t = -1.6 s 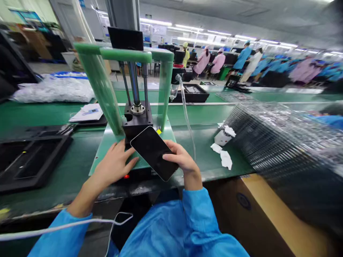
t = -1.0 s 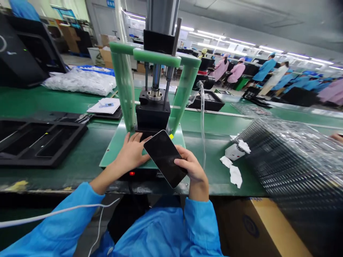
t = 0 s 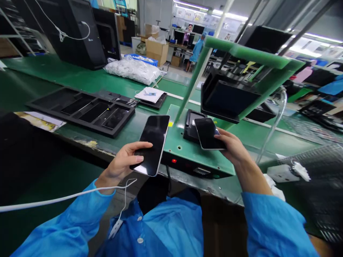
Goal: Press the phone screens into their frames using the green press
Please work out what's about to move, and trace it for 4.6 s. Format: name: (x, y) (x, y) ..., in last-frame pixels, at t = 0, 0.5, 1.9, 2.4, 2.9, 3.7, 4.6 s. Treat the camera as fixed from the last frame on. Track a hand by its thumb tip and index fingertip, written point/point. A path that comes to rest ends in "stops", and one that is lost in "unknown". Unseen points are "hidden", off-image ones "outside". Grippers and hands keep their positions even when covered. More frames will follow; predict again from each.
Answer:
black-screen phone with blue strips on its back: (152, 144) (146, 124) (115, 115) (114, 115) stops
black-screen phone with blue strips on its back: (209, 133) (196, 125) hidden hidden hidden hidden hidden
left hand: (144, 157)/(151, 146) (148, 147)/(147, 132) (127, 119)/(123, 116) (121, 118)/(122, 119) unknown
right hand: (213, 136)/(208, 129) (198, 128)/(203, 130) (216, 173)/(219, 157) unknown

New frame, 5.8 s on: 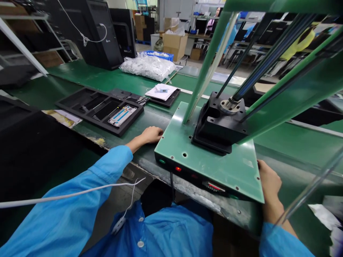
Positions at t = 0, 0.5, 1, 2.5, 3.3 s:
left hand: (162, 137)/(161, 137) (164, 135)/(160, 133) (164, 135)/(160, 132) (161, 134)/(160, 133) (157, 131)/(160, 131)

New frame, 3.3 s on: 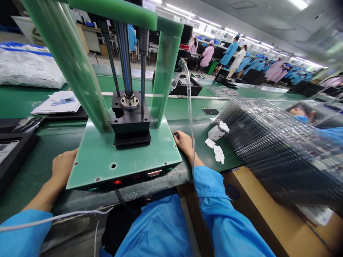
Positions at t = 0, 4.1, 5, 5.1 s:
black-screen phone with yellow tab: (211, 111) (186, 127) (183, 128) (182, 128)
left hand: (79, 156)/(86, 153) (87, 159)/(80, 157) stops
right hand: (174, 136)/(174, 136) (188, 118)/(182, 124) unknown

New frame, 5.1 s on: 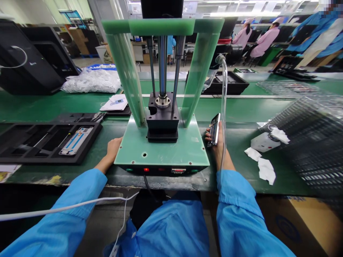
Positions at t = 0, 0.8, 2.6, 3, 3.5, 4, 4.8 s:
black-screen phone with blue strips on its back: hidden hidden (174, 124) (158, 133) (91, 165) (53, 160) (113, 143)
black-screen phone with yellow tab: (214, 130) (212, 129) hidden (234, 125) (179, 179) (131, 127) (140, 135)
left hand: (128, 145)/(124, 143) (128, 144)/(123, 143) (159, 130)/(157, 126) (160, 130)/(160, 126) (85, 171)/(100, 165) (71, 171)/(85, 162) (132, 171)/(121, 146)

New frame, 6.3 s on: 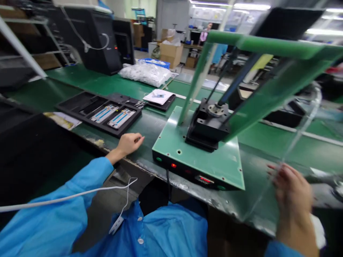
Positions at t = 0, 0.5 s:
left hand: (143, 138)/(140, 141) (148, 150)/(141, 153)
right hand: (280, 165)/(267, 156) (238, 152)/(235, 152)

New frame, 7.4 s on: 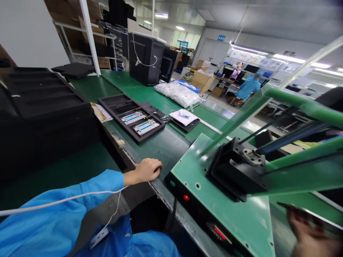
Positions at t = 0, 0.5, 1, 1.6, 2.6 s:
left hand: (156, 169)/(160, 169) (207, 190)/(208, 180) (209, 198)/(217, 180) (208, 197)/(217, 181) (269, 236)/(259, 221)

